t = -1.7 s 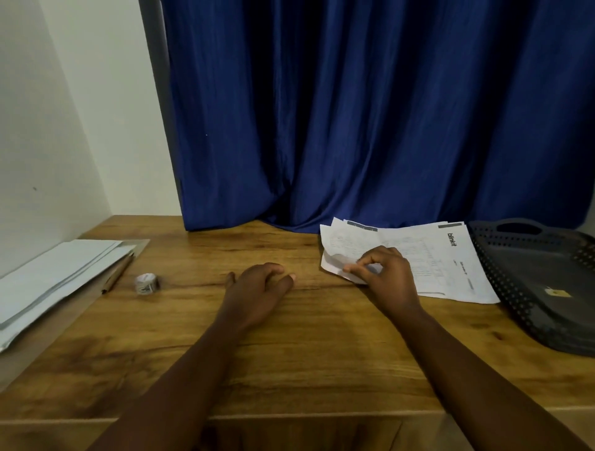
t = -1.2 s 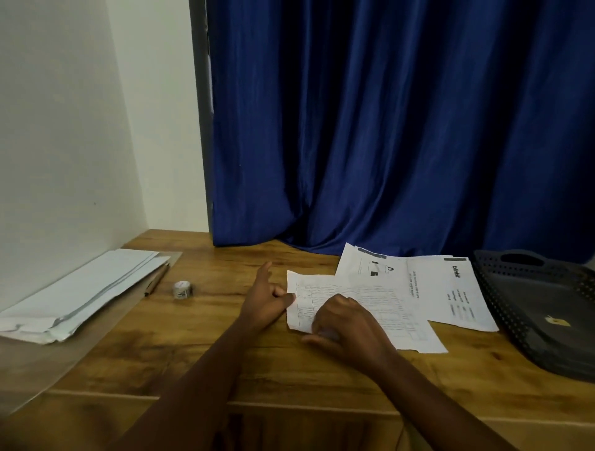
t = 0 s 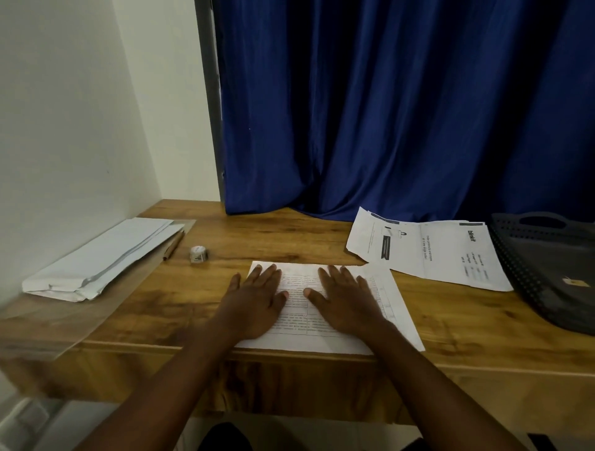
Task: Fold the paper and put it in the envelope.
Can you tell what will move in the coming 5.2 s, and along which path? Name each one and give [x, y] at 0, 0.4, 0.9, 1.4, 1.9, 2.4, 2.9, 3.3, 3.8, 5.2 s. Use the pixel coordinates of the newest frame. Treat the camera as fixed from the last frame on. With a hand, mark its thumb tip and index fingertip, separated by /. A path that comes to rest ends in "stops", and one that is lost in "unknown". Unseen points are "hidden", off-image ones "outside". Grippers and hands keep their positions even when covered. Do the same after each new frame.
printed sheet of paper: [324, 307] [319, 308] [295, 302] [268, 303] [280, 301] [288, 275] [281, 245] [279, 237] [277, 245] [288, 245]
left hand: [285, 291]/[280, 267] [284, 291]/[277, 266] [255, 291]/[242, 268] [237, 299]/[217, 282] [248, 314]/[226, 308] [239, 326]/[231, 269] [254, 236]/[241, 235] [252, 231]/[230, 212] [252, 241]/[230, 214] [252, 237]/[248, 219]
right hand: [306, 289]/[320, 266] [350, 286]/[362, 266] [346, 313]/[343, 296] [363, 290]/[358, 278] [297, 370]/[286, 306] [331, 286]/[324, 298] [313, 235]/[309, 244] [310, 227]/[307, 228] [297, 240]/[309, 209] [309, 236]/[316, 215]

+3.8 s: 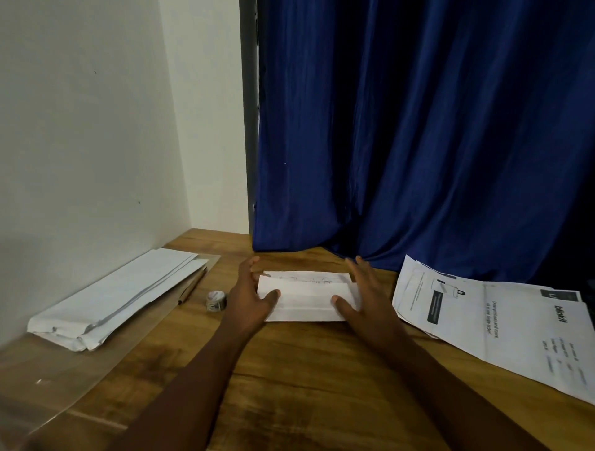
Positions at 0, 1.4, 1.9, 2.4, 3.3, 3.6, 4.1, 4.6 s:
printed sheet of paper: [308, 298] [320, 299] [310, 301] [314, 296] [314, 310] [318, 293] [321, 311] [326, 318]
left hand: [279, 290]/[257, 256] [279, 286]/[276, 264] [283, 301]/[291, 289] [294, 307]/[293, 283] [284, 296]/[277, 277] [281, 267]/[257, 249] [306, 295]/[305, 299] [294, 286]/[298, 293]
right hand: [332, 295]/[348, 258] [346, 291]/[356, 265] [330, 308]/[329, 295] [330, 306]/[329, 287] [319, 328]/[323, 297] [331, 299]/[327, 290] [315, 287]/[314, 289] [322, 294]/[326, 295]

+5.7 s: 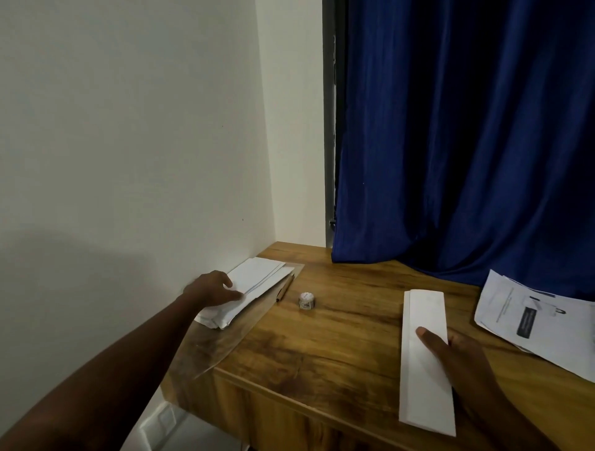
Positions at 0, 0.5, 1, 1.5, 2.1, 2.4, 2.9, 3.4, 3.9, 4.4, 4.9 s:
printed sheet of paper: [426, 358] [427, 357] [428, 358] [512, 410] [519, 417] [508, 425] [512, 427] [506, 426] [541, 400] outside outside
white envelope: [240, 282] [231, 275] [297, 242] [425, 343] [437, 343] [430, 340] [426, 346] [424, 340] [427, 337] [420, 339] [435, 347]
left hand: [245, 296]/[230, 288] [224, 262]/[218, 268] [289, 264]/[285, 258] [423, 354]/[409, 340] [433, 371]/[420, 384] [510, 393]/[475, 347] [491, 400]/[467, 362] [478, 384]/[457, 376] [474, 370]/[456, 358] [476, 372]/[457, 351] [484, 376]/[466, 352]
right hand: [419, 330]/[426, 337] [418, 328]/[426, 338] [419, 328]/[436, 316] [494, 358]/[500, 334] [506, 362]/[499, 370] [515, 377]/[506, 372] [489, 369]/[483, 381] [475, 363]/[481, 381] [541, 371]/[531, 370] [562, 421]/[552, 398] [539, 438]/[550, 425]

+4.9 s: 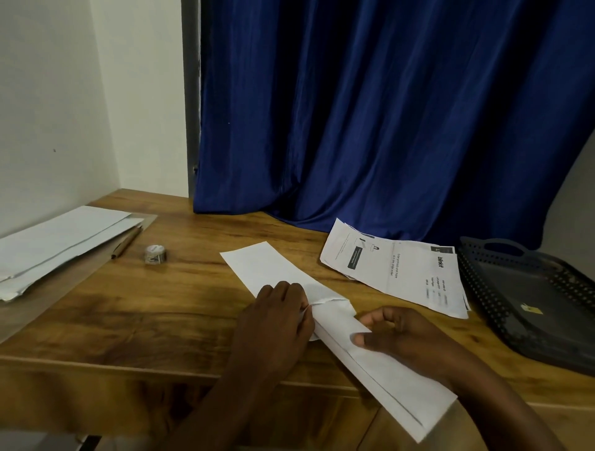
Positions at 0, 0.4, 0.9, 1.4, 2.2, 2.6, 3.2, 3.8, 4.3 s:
printed sheet of paper: [377, 363] [341, 341] [340, 337] [325, 312] hidden hidden hidden hidden hidden
white envelope: [282, 283] [277, 281] [280, 282] [282, 279] [284, 272] [287, 273] [282, 293] [281, 292] [267, 330]
left hand: [318, 301]/[308, 283] [321, 305]/[310, 291] [316, 301]/[306, 290] [318, 303]/[308, 292] [320, 309]/[308, 296] [330, 330]/[309, 302] [283, 334]/[283, 318] [285, 330]/[290, 309] [288, 435]/[291, 375]
right hand: [350, 340]/[358, 328] [321, 309]/[345, 302] [384, 390]/[373, 355] [334, 333]/[327, 319] [326, 320]/[319, 310] [333, 333]/[333, 294] [321, 325]/[319, 302] [276, 389]/[288, 323] [313, 401]/[299, 384]

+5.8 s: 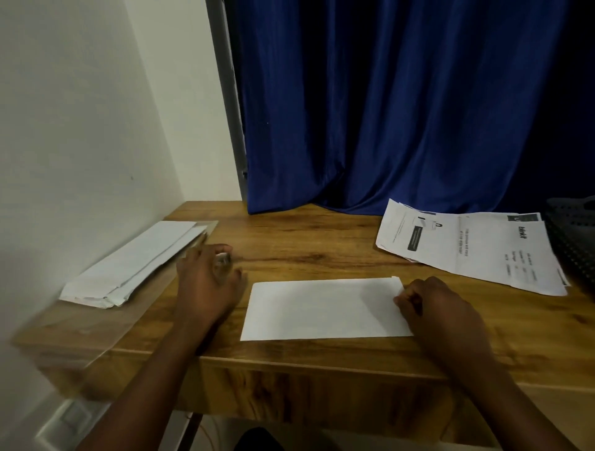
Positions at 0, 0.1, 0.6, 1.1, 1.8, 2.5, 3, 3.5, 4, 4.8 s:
small roll of stamps: [222, 260] [222, 260] [220, 255] [343, 277] [358, 286] [361, 287] [368, 289] [367, 291] stops
left hand: [243, 271]/[231, 251] [234, 266]/[218, 242] [236, 253]/[216, 246] [344, 282]/[342, 260] [357, 299]/[357, 267] [369, 299]/[361, 280] [362, 304]/[363, 271] [354, 303]/[362, 272] [368, 310]/[365, 275] [365, 308]/[361, 269]
right hand: [399, 296]/[403, 297] [399, 297]/[404, 297] [398, 298]/[402, 300] [400, 297]/[403, 302] [386, 283]/[384, 274] [379, 293]/[372, 281] [378, 296]/[380, 284] [383, 292]/[380, 283] [374, 302]/[375, 284] [375, 296]/[370, 284]

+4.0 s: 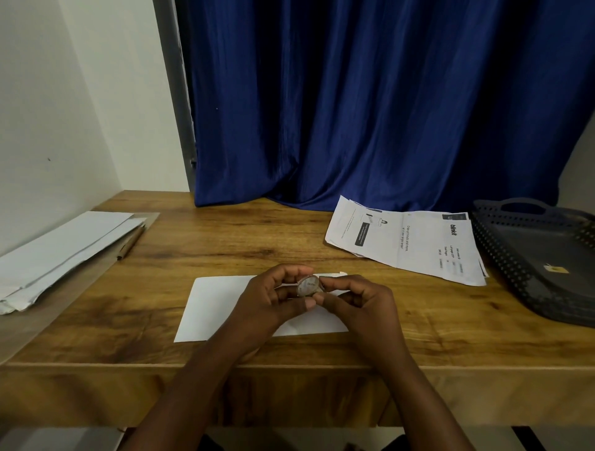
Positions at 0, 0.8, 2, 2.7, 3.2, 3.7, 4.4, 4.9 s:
small roll of stamps: [309, 286] [307, 287] [308, 288] [304, 284] [306, 284] [306, 289] [300, 283] [279, 263]
left hand: [312, 304]/[311, 269] [310, 303]/[307, 264] [296, 297]/[302, 258] [293, 293]/[307, 264] [300, 294]/[307, 261] [301, 301]/[310, 262] [303, 294]/[306, 262] [286, 272]/[275, 243]
right hand: [318, 296]/[319, 278] [319, 290]/[314, 278] [321, 293]/[314, 274] [323, 292]/[319, 288] [326, 288]/[319, 275] [323, 291]/[319, 285] [334, 282]/[329, 284] [336, 281]/[330, 284]

